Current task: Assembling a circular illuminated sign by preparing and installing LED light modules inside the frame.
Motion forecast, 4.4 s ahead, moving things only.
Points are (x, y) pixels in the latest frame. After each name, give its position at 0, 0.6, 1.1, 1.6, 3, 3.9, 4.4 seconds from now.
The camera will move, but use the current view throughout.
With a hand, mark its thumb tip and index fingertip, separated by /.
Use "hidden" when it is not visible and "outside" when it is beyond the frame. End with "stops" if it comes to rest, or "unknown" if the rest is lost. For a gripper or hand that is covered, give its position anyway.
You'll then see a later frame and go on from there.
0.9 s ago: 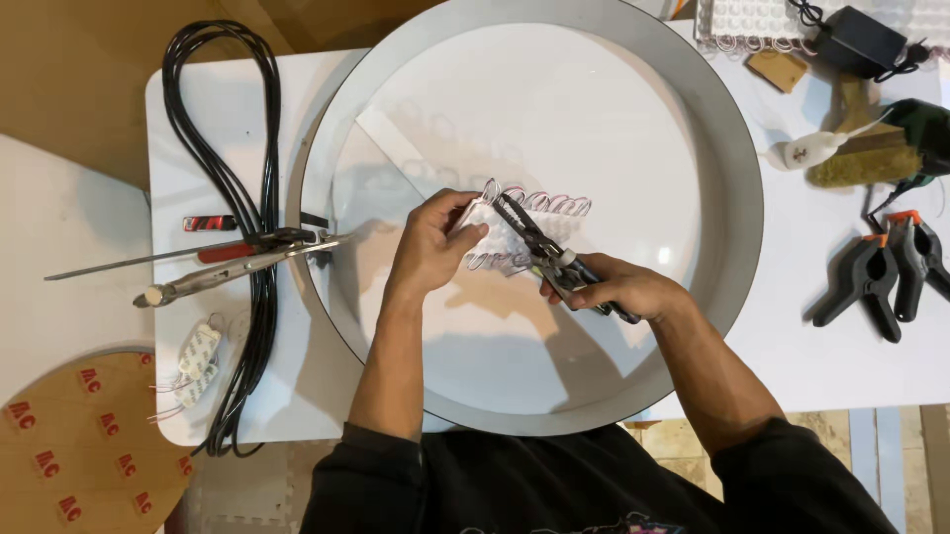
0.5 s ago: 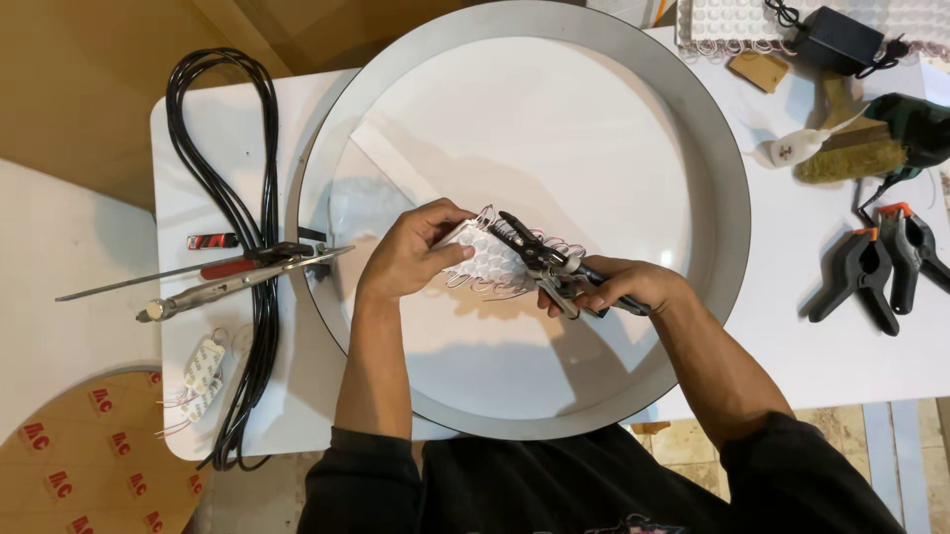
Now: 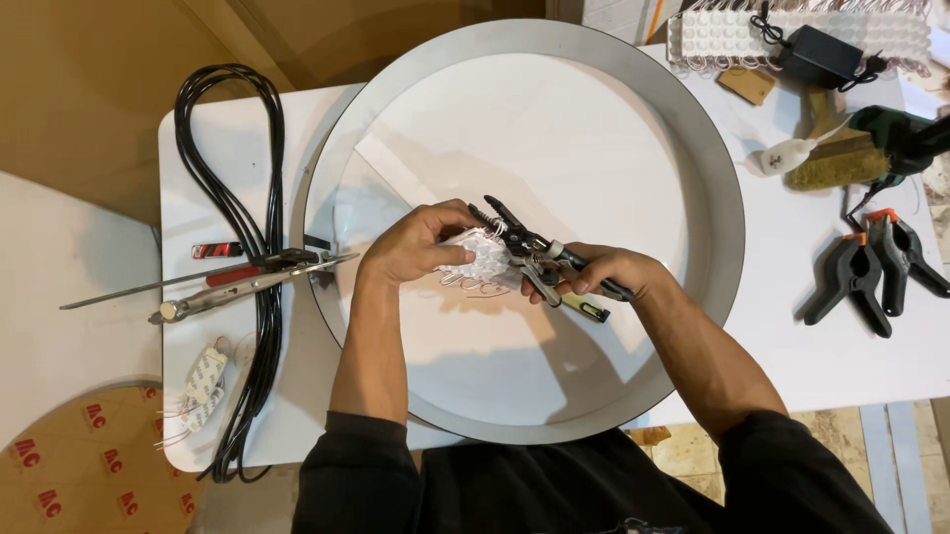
white LED module strip with looped wires: (484, 260) (477, 267) (478, 270) (481, 260) (530, 231) (522, 221) (502, 246)
black wire stripper pliers: (537, 255) (519, 263) (515, 266) (539, 249) (385, 280) stops
left hand: (475, 259)/(486, 236) (469, 263)/(481, 238) (466, 262)/(480, 236) (451, 250)/(452, 220) (511, 272)/(476, 235) (511, 272)/(479, 238) (409, 236)/(459, 245)
right hand: (574, 295)/(538, 279) (548, 302)/(514, 286) (545, 310)/(512, 287) (542, 292)/(535, 269) (420, 303)/(422, 282) (559, 204)/(556, 182) (465, 302)/(431, 289)

